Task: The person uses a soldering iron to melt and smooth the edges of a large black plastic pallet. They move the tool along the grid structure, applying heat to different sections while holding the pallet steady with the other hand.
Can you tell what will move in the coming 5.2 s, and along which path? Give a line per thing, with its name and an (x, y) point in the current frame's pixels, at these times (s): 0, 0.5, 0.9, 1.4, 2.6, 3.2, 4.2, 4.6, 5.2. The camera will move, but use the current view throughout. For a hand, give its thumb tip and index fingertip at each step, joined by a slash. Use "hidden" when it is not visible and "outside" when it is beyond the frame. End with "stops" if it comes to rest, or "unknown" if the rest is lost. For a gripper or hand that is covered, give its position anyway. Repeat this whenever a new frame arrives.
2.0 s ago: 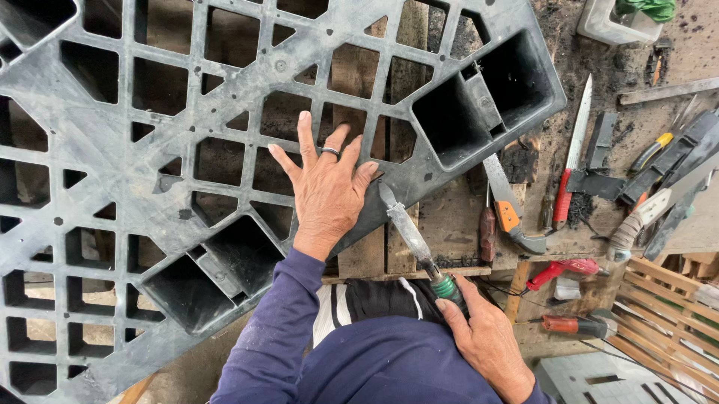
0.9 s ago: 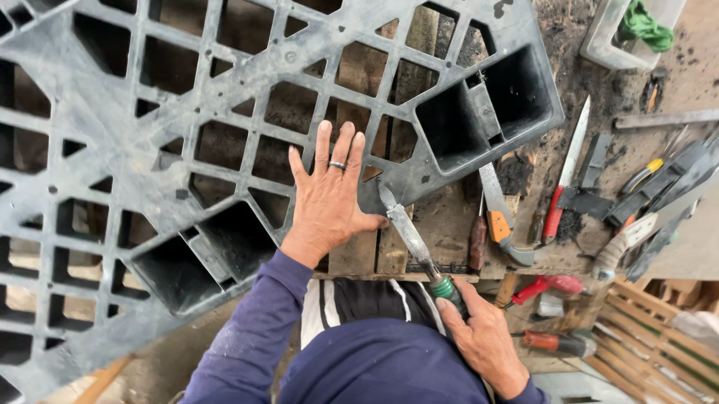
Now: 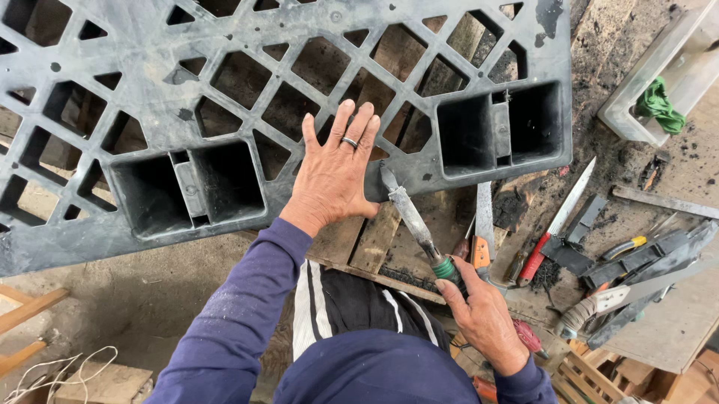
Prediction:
soldering iron with green handle: (433, 251) (435, 258) (431, 258) (431, 254) (429, 262) (423, 264) (420, 269) (411, 270) (399, 267)
left hand: (376, 214)/(373, 115) (376, 216)/(375, 117) (378, 213)/(375, 115) (379, 212)/(373, 113) (382, 213)/(379, 112) (383, 213)/(379, 114) (382, 208)/(383, 109) (384, 208)/(386, 108) (376, 206)/(393, 107)
right hand: (442, 284)/(452, 260) (446, 293)/(457, 270) (441, 291)/(454, 267) (440, 286)/(453, 261) (440, 299)/(451, 277) (430, 301)/(445, 276) (425, 307)/(436, 291) (414, 307)/(429, 290) (397, 302)/(416, 287)

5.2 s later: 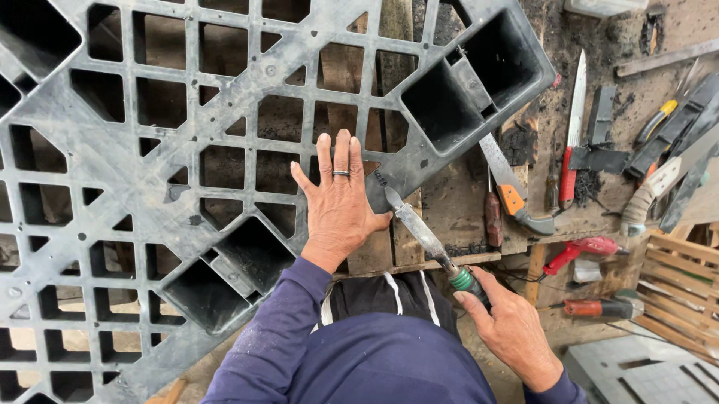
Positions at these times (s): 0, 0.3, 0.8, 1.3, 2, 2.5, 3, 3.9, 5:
soldering iron with green handle: (446, 261) (439, 265) (442, 274) (441, 271) (441, 268) (445, 274) (440, 274) (480, 246) (498, 244)
left hand: (393, 222)/(350, 137) (392, 223)/(351, 136) (390, 222)/(350, 135) (392, 220)/(352, 134) (391, 220)/(352, 133) (388, 220)/(352, 132) (390, 219)/(354, 133) (397, 219)/(342, 182) (405, 216)/(347, 181)
right hand: (461, 295)/(473, 269) (451, 299)/(465, 275) (452, 310)/(464, 288) (454, 305)/(467, 282) (453, 302)/(467, 278) (455, 310)/(466, 288) (452, 310)/(463, 288) (505, 274)/(509, 246) (529, 274)/(526, 249)

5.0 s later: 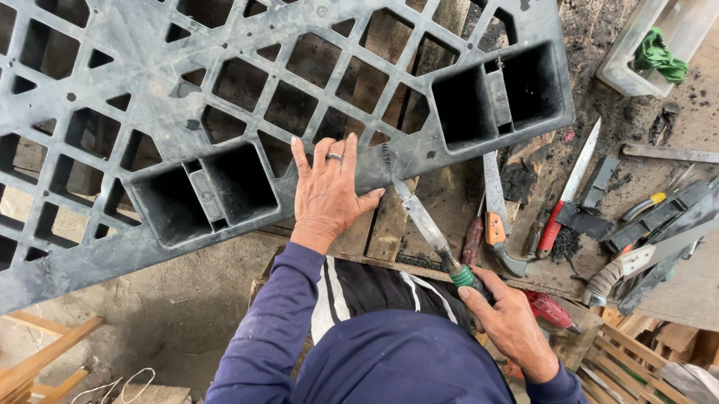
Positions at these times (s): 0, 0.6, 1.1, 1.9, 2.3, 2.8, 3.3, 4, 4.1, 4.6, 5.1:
soldering iron with green handle: (448, 258) (453, 252) (476, 248) (451, 248) (448, 250) (442, 248) (438, 239) (485, 212) (516, 206) (563, 220) (548, 219)
green cloth: (659, 56) (659, 56) (659, 56) (659, 56) (659, 56) (659, 56) (659, 56) (659, 56) (659, 56) (688, 103) (674, 75)
left hand: (383, 194)/(349, 136) (383, 194)/(349, 133) (379, 190)/(353, 132) (378, 183)/(344, 132) (378, 185)/(346, 131) (378, 181)/(345, 126) (371, 175)/(348, 118) (413, 113)/(403, 83) (508, 104)/(510, 75) (700, 80)/(710, 71) (715, 56)/outside
right hand: (464, 292)/(468, 273) (468, 283)/(476, 262) (488, 275)/(472, 270) (463, 282)/(464, 264) (460, 282)/(468, 259) (456, 279)/(466, 256) (451, 270)/(462, 249) (472, 240)/(468, 225) (494, 220)/(490, 212) (537, 224)/(536, 216) (532, 222)/(526, 216)

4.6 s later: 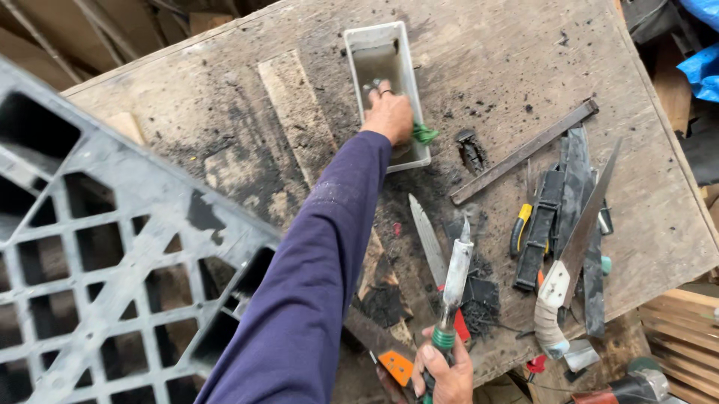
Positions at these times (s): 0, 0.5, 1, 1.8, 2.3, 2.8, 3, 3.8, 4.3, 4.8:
soldering iron with green handle: (449, 311) (454, 303) (442, 297) (419, 303) (337, 377) (322, 399) (326, 397) outside outside outside
small white rag: (383, 149) (383, 149) (404, 144) (370, 180) (259, 390) (249, 382) outside (204, 336) (142, 275) (142, 275)
green cloth: (422, 132) (397, 124) (373, 116) (373, 116) (373, 116) (373, 116) (373, 116) (373, 116) hidden hidden
left hand: (401, 124)/(402, 109) (394, 99)/(400, 89) (411, 129)/(415, 125) (341, 168)/(360, 166) outside outside outside (178, 360)/(168, 345) (175, 345)/(158, 326) (219, 356)/(211, 338)
right hand: (427, 350)/(427, 333) (436, 333)/(436, 320) (427, 328)/(424, 315) (400, 341)/(399, 323) outside/(337, 400) outside outside outside outside outside

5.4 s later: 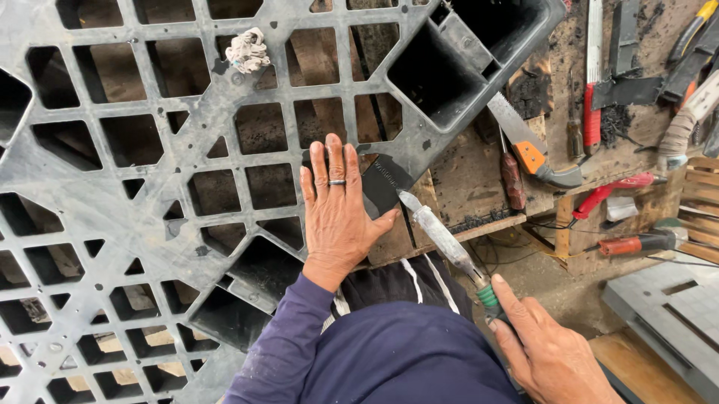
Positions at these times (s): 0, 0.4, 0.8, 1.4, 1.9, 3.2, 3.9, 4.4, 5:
soldering iron with green handle: (474, 273) (470, 268) (465, 261) (464, 260) (461, 260) (457, 252) (467, 255) (474, 269) (467, 264)
right hand: (493, 328)/(499, 270) (487, 323)/(493, 264) (480, 315)/(488, 253) (481, 316)/(487, 251) (473, 314)/(482, 251) (472, 310)/(479, 246) (489, 310)/(494, 251) (500, 327)/(501, 261) (484, 320)/(487, 253)

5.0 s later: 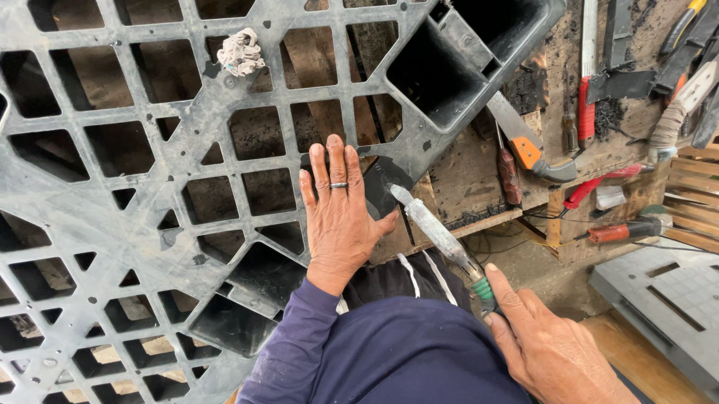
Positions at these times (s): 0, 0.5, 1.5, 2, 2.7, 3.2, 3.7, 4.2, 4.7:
soldering iron with green handle: (471, 268) (468, 261) (476, 238) (503, 192) (510, 172) (509, 170) (520, 166) (521, 162) (529, 174)
left hand: (399, 214)/(344, 145) (400, 216)/(345, 145) (410, 215)/(341, 153) (424, 203)/(344, 167) (430, 202)/(348, 174) (431, 198)/(348, 169) stops
right hand: (489, 324)/(491, 257) (485, 318)/(488, 254) (504, 286)/(497, 226) (557, 231)/(527, 177) (567, 205)/(522, 153) (573, 195)/(526, 149) (588, 191)/(531, 140) (581, 190)/(531, 137) (590, 203)/(544, 151)

